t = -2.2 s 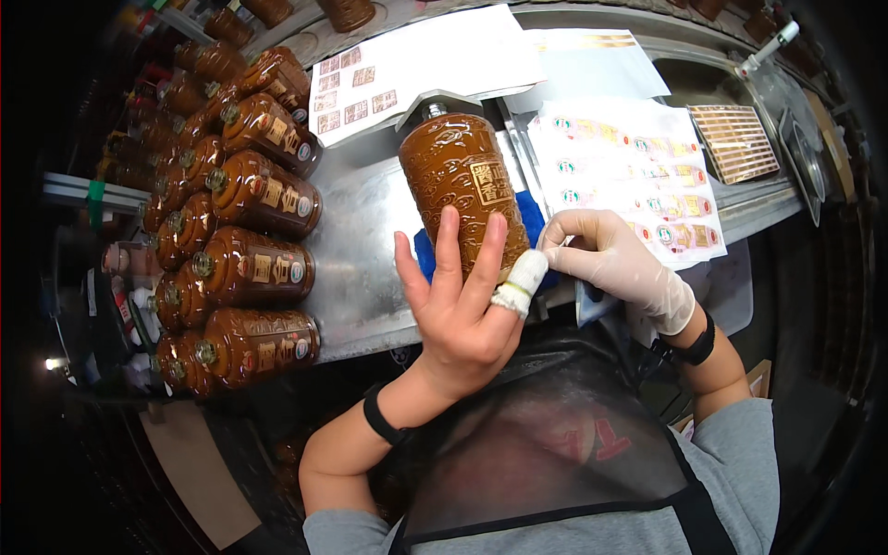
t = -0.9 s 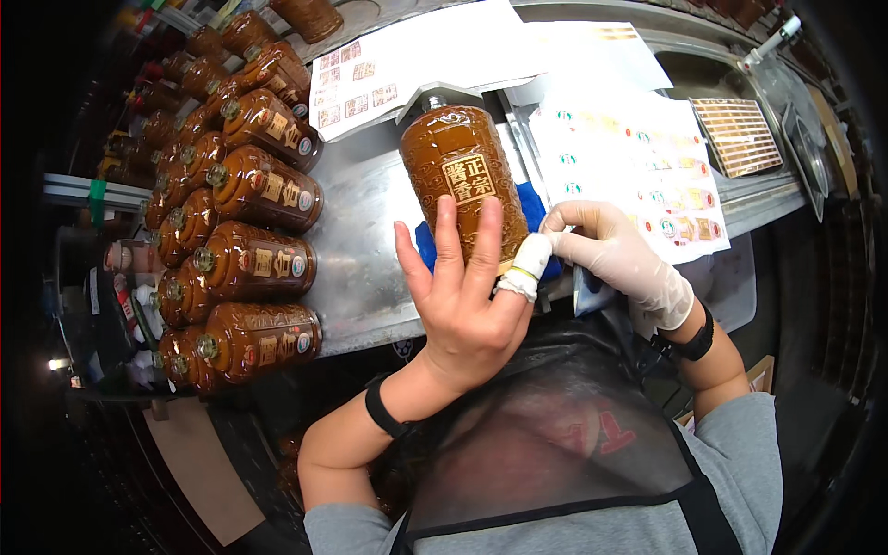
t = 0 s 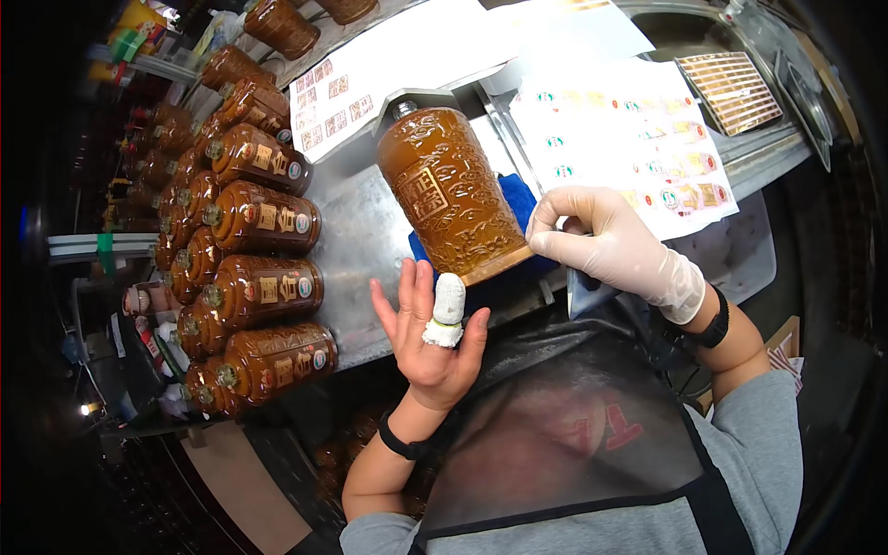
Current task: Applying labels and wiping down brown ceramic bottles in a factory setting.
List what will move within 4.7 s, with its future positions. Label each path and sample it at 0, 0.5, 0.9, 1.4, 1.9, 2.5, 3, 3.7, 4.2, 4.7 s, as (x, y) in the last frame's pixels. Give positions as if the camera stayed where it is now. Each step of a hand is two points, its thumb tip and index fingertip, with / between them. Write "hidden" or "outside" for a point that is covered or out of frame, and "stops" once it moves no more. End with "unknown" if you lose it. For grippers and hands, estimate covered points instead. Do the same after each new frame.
blue-grey rubber scraper: (586, 291) (582, 289) (583, 285) (535, 280) (535, 300) (559, 298) (537, 300) (544, 302) (543, 308) (558, 307)
left hand: (481, 310)/(455, 277) (496, 293)/(496, 262) (492, 268)/(428, 221) (472, 317)/(440, 284) (480, 306)/(464, 272) (506, 267)/(468, 209) (473, 314)/(429, 271) (473, 264)/(414, 214) (465, 270)/(411, 216) unknown
right hand: (539, 240)/(544, 241) (537, 240)/(542, 241) (539, 231)/(537, 236) (496, 274)/(516, 213) (500, 262)/(520, 215) (537, 241)/(528, 213) (509, 244)/(516, 212) (514, 256)/(516, 213) (529, 266)/(516, 250) (528, 268)/(517, 258)

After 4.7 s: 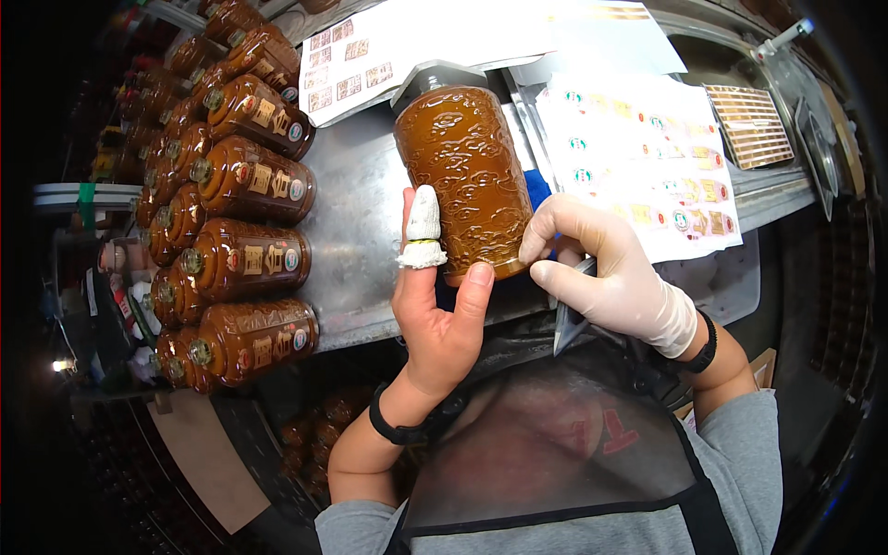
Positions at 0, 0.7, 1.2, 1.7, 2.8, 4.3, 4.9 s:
blue-grey rubber scraper: (570, 316) (571, 319) (561, 311) (563, 313) (573, 303) (577, 306) (593, 333)
right hand: (544, 272)/(534, 260) (548, 277)/(529, 257) (533, 254)/(536, 229) (524, 259)/(536, 232) (552, 234)/(545, 222) (547, 239)/(545, 230) (574, 288)/(560, 253)

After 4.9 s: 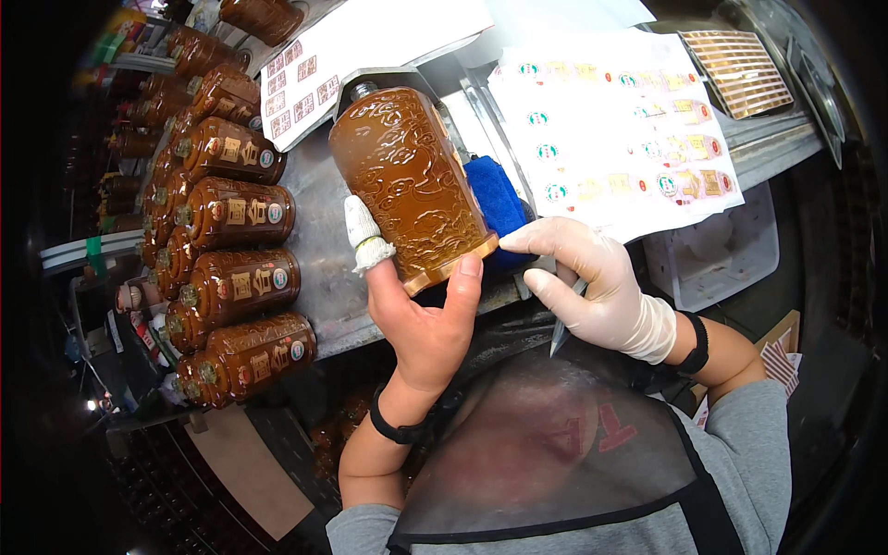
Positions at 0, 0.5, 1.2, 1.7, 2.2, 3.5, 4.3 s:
blue-grey rubber scraper: (563, 325) (559, 321) (534, 307) (529, 299) hidden (520, 314) (512, 305)
left hand: (467, 259)/(371, 206) (455, 260)/(364, 206) (452, 264)/(381, 203) (424, 302)/(357, 218) (438, 280)/(381, 228) (461, 303)/(445, 258) (451, 313)/(424, 263)
right hand: (539, 277)/(517, 242) (535, 284)/(503, 243) (486, 251)/(492, 208) (493, 249)/(494, 198) (478, 271)/(437, 250) (512, 257)/(495, 219) (472, 258)/(494, 212)

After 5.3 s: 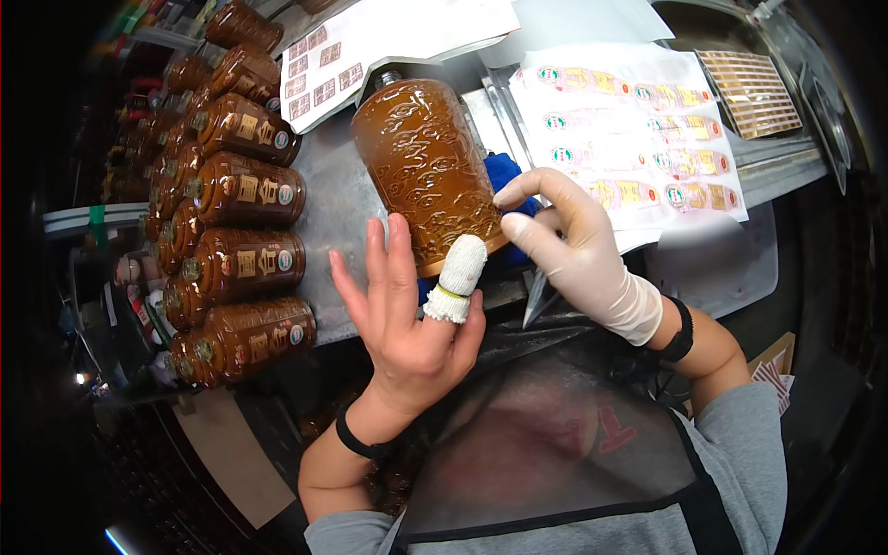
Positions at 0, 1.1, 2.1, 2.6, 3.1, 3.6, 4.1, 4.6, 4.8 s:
blue-grey rubber scraper: (540, 294) (556, 245) (543, 264) (506, 293) (550, 248) (552, 244) (566, 238) (565, 239) (558, 255)
left hand: (462, 295)/(459, 248) (478, 244)/(415, 172) (478, 253)/(403, 176) (471, 245)/(417, 180) (499, 309)/(468, 256) (463, 310)/(430, 264) (456, 252)/(416, 209) (486, 293)/(462, 250) (456, 300)/(413, 253)
right hand: (508, 227)/(513, 206) (544, 222)/(551, 200) (532, 255)/(528, 235) (505, 297)/(494, 280) (536, 241)/(539, 208) (541, 238)/(541, 205) (560, 234)/(558, 196) (561, 237)/(562, 201) (554, 243)/(553, 201)

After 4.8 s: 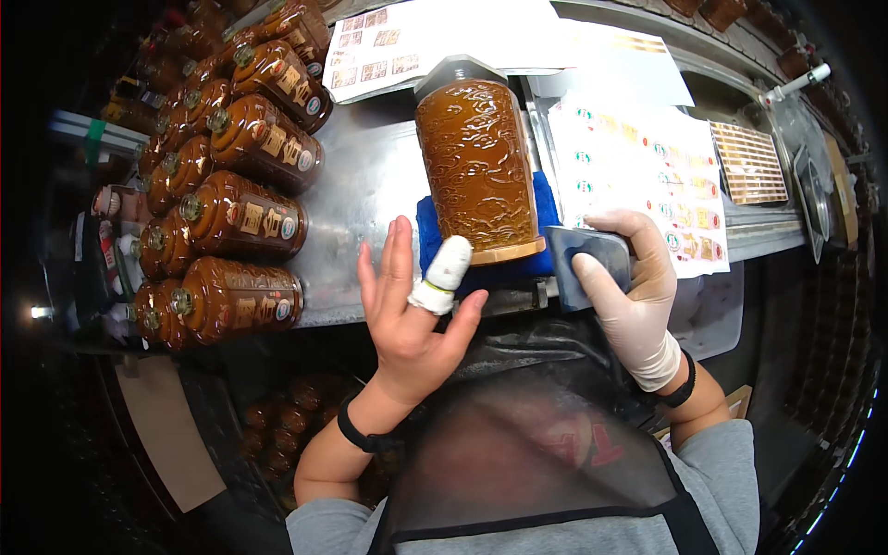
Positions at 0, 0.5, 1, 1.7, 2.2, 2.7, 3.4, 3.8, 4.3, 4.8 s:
brown embossed bottle with gold labels: (477, 166) (475, 170) (481, 169) (469, 168) (478, 160) (473, 172) (472, 168) (458, 175) (462, 173) (472, 169)
blue-grey rubber scraper: (587, 266) (564, 271) (576, 265) (553, 273) (548, 272) (550, 274) (563, 274) (561, 265) (571, 258) (573, 261)
left hand: (471, 297)/(448, 241) (505, 244)/(468, 166) (488, 246)/(430, 164) (477, 241)/(419, 173) (506, 244)/(465, 163) (491, 259)/(440, 177) (486, 256)/(433, 190) (455, 245)/(389, 182) (467, 245)/(396, 178) (489, 257)/(448, 178)
right hand: (584, 256)/(592, 219) (564, 250)/(561, 235) (574, 243)/(572, 230) (556, 249)/(556, 232) (552, 246)/(550, 233) (550, 248)/(550, 237) (563, 247)/(564, 235) (563, 241)/(563, 233) stops

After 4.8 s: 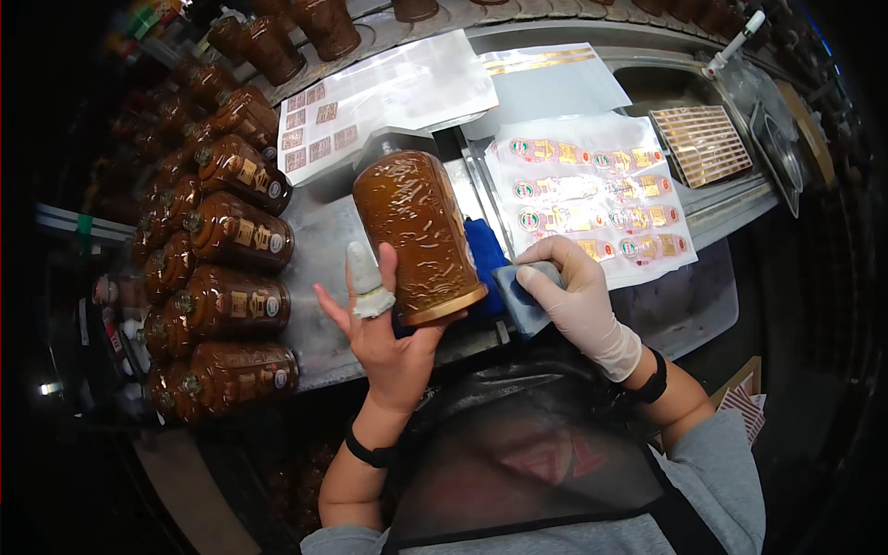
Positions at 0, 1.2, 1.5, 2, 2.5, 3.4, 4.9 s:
brown embossed bottle with gold labels: (415, 233) (460, 208) (446, 292) outside outside hidden hidden
blue-grey rubber scraper: (527, 296) hidden hidden hidden hidden (455, 383) (565, 230)
left hand: (447, 307)/(392, 248) (414, 110)/(376, 116) (349, 258)/(355, 237) outside outside outside (156, 230)/(145, 233)
right hand: (518, 277)/(519, 268) (489, 264)/(488, 211) (530, 307)/(507, 233) (404, 337)/(390, 335) (365, 377)/(363, 379) (404, 392)/(414, 374) (529, 184)/(523, 188)

